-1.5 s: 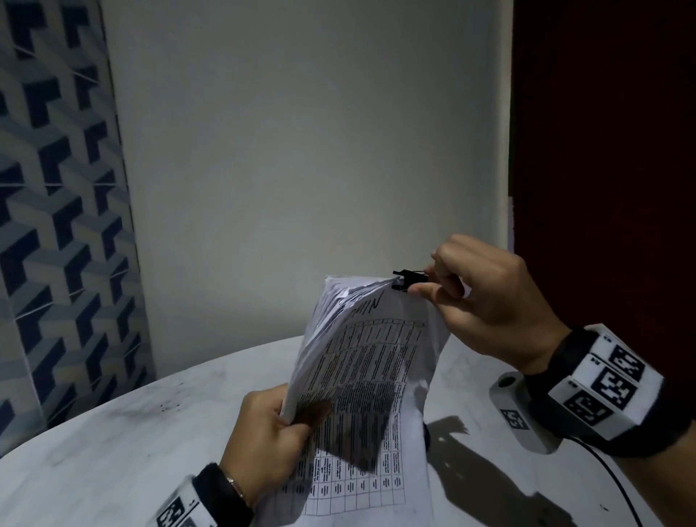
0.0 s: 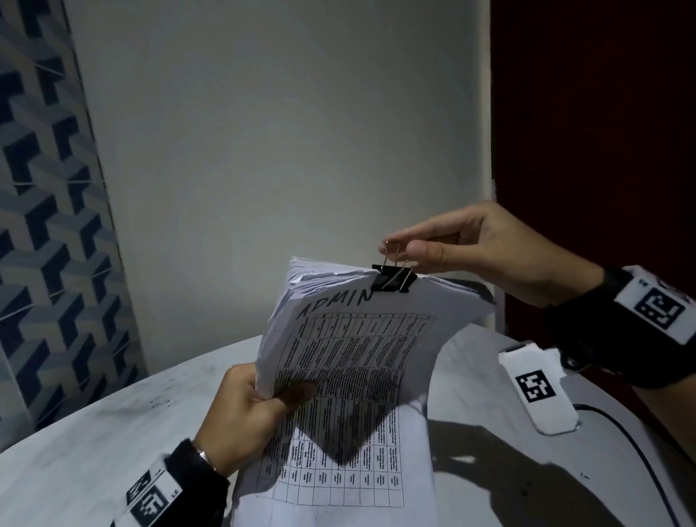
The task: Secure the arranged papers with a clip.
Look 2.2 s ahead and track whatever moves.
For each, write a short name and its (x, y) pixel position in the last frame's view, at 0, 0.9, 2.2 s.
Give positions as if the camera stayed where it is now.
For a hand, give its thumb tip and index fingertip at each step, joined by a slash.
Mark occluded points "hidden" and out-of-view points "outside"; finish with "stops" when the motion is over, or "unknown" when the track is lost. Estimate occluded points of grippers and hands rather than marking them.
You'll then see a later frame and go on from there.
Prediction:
stack of printed papers labeled ADMIN: (346, 397) (347, 390) (398, 385)
black binder clip: (393, 278) (332, 275) (386, 333)
left hand: (312, 388)/(312, 376) (316, 384)/(318, 359) (345, 419)/(348, 409)
right hand: (417, 259)/(390, 242) (401, 345)/(390, 331) (443, 415)/(450, 411)

